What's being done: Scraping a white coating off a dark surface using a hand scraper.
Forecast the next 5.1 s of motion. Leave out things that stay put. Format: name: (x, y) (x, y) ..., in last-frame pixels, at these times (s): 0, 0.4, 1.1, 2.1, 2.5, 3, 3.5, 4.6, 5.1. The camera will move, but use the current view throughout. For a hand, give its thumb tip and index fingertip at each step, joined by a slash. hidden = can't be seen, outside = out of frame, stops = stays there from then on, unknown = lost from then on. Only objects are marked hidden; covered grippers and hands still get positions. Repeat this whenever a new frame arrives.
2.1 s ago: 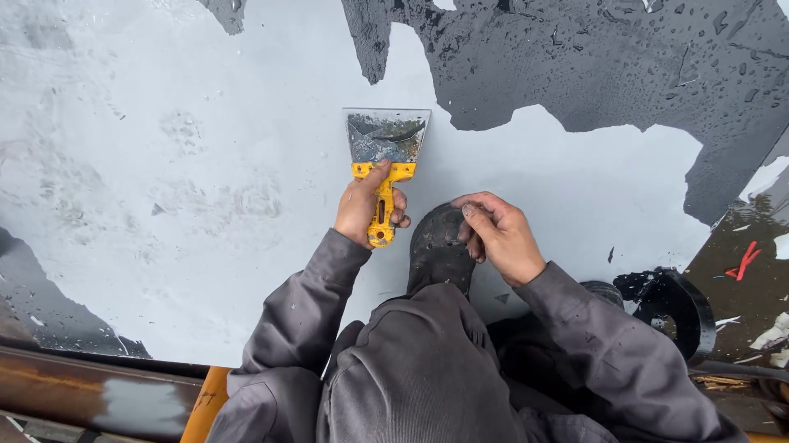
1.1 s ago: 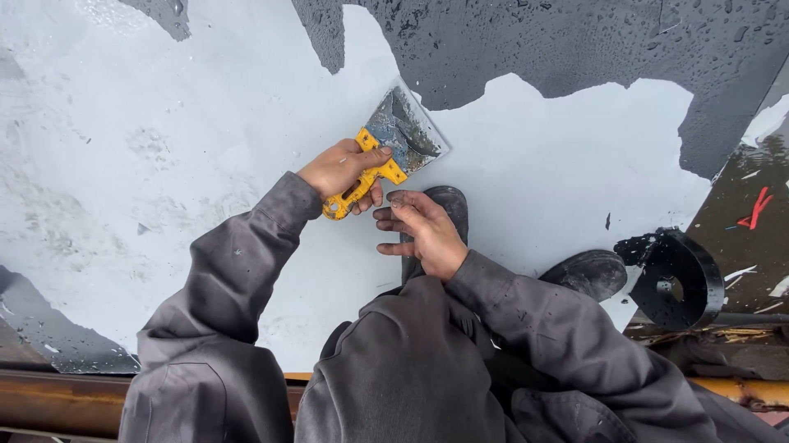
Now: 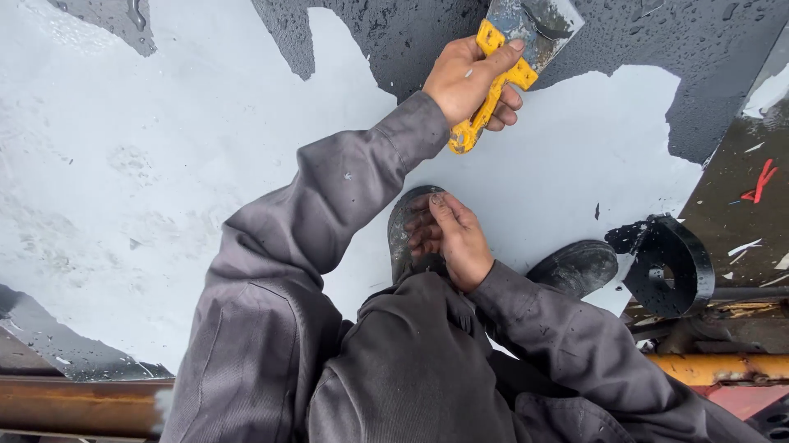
yellow-handled metal scraper: (510, 54) (454, 180) (422, 171) (430, 176) (438, 171) (450, 78) (473, 178) (518, 95) (446, 149)
left hand: (512, 60)/(511, 85) (447, 177)/(458, 185) (412, 128)/(419, 140) (420, 137)/(417, 153) (427, 128)/(431, 140) (426, 33)/(424, 55) (457, 144)/(463, 154) (357, 126)/(379, 130) (425, 120)/(427, 124)
right hand: (434, 208)/(417, 215) (466, 191)/(449, 180) (418, 176)/(417, 181) (428, 183)/(427, 184) (438, 173)/(442, 180) (449, 80)/(453, 80) (483, 181)/(484, 178) (522, 101)/(520, 102) (443, 153)/(451, 155)

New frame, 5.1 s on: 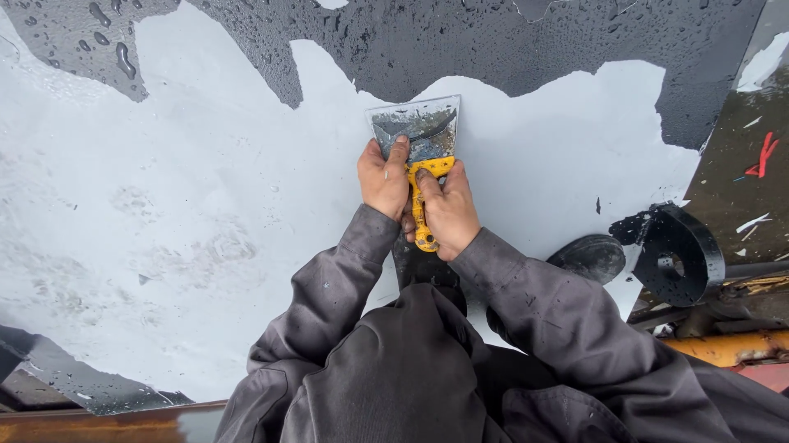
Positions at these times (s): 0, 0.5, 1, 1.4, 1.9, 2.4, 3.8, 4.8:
yellow-handled metal scraper: (423, 165) (393, 162) (377, 157) (395, 195) (410, 97) (402, 131) (360, 138) (341, 180)
left hand: (398, 138)/(402, 140) (363, 142)/(368, 134) (353, 135)/(361, 127) (374, 175)/(378, 165) (384, 69)/(384, 88) (380, 112)/(391, 111) (331, 112)/(343, 121) (311, 156)/(324, 163)
right hand: (418, 171)/(427, 171) (404, 165)/(405, 160) (390, 158)/(384, 157) (405, 189)/(400, 183) (421, 115)/(414, 119) (416, 134)/(410, 139) (365, 149)/(367, 149) (338, 189)/(348, 186)

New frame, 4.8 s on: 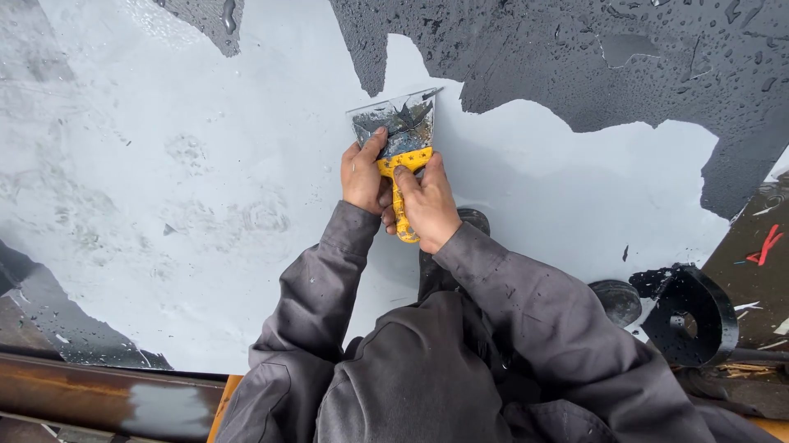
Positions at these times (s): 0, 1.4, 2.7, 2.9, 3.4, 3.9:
yellow-handled metal scraper: (402, 159) (402, 116) (367, 68) outside (395, 185) (545, 228)
left hand: (379, 128)/(387, 139) (378, 96)/(384, 111) (350, 38)/(352, 62) outside (357, 201)/(371, 202) (543, 201)/(541, 199)
right hand: (399, 166)/(408, 166) (394, 117)/(403, 119) (357, 71)/(360, 83) outside (411, 204)/(414, 191) (545, 246)/(537, 249)

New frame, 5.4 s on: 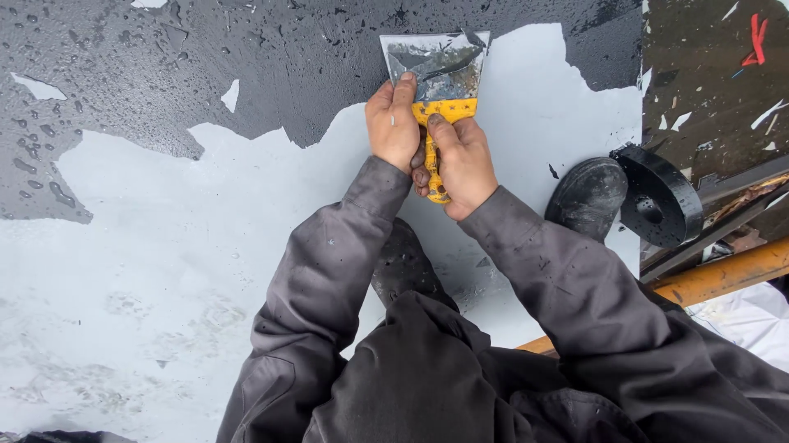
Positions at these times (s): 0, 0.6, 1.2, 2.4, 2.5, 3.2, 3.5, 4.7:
yellow-handled metal scraper: (441, 108) (437, 157) (460, 80) (434, 162) (423, 157) (354, 49) (409, 176) (424, 144)
left hand: (405, 76)/(418, 91) (403, 137)/(414, 149) (415, 69)/(426, 64) (276, 180)/(281, 174) (285, 173)/(278, 166) (310, 111)/(277, 72) (272, 184)/(238, 166) (268, 150)/(225, 138)
right hand: (435, 117)/(429, 128) (432, 167)/(423, 181) (453, 89)/(437, 96) (438, 169)/(435, 174) (429, 169)/(427, 174) (353, 65)/(352, 80) (414, 180)/(416, 186) (422, 152)/(411, 168)

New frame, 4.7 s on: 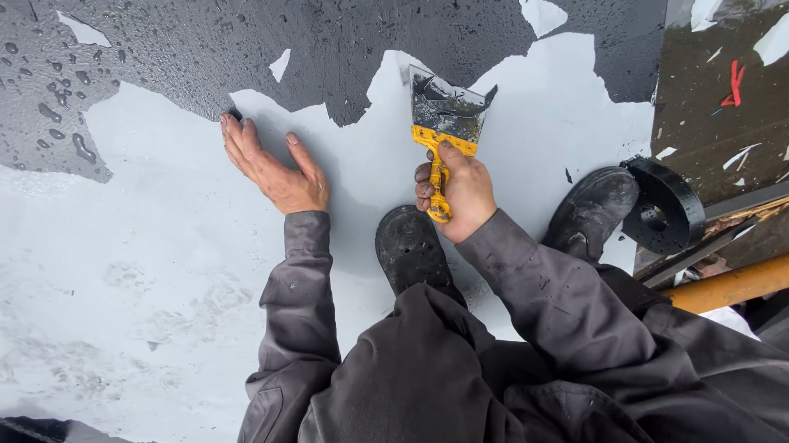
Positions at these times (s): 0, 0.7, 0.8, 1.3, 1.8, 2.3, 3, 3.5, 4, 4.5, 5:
yellow-handled metal scraper: (445, 138) (470, 164) (473, 145) (467, 103) (487, 100) (508, 97) (553, 31) (537, 124) (679, 40) (509, 89) (493, 45)
left hand: (287, 135)/(246, 119) (287, 133)/(240, 117) (286, 129)/(240, 115) (286, 126)/(238, 113) (301, 135)/(257, 119) (300, 126)/(253, 112) (298, 132)/(252, 115) (299, 135)/(252, 119) (297, 140)/(250, 125) (298, 135)/(252, 120) (300, 134)/(258, 118)
right hand: (442, 146)/(430, 162) (477, 159)/(465, 171) (475, 151)/(465, 166) (469, 101)/(456, 118) unknown

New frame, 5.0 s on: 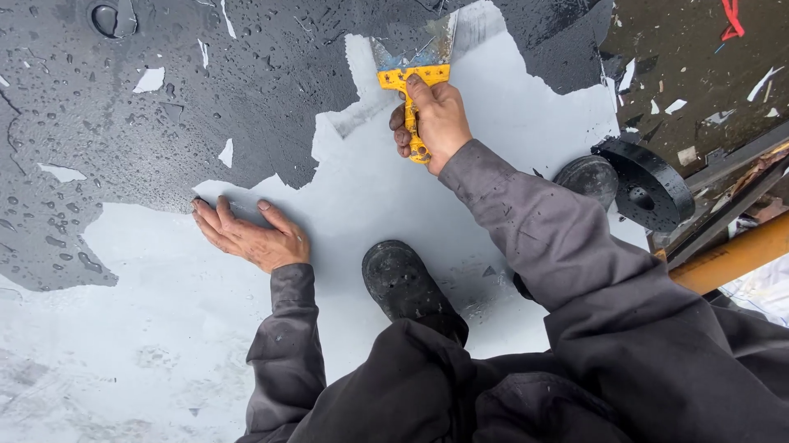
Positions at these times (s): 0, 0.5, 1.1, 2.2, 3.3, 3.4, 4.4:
yellow-handled metal scraper: (414, 76) (418, 53) (557, 10) (452, 91) (463, 79) (473, 51) (457, 89)
right hand: (410, 81)/(403, 100) (418, 51)/(409, 69) outside (459, 94)/(442, 114) (479, 71)/(462, 93) (475, 57)/(461, 78) (466, 93)/(451, 112)

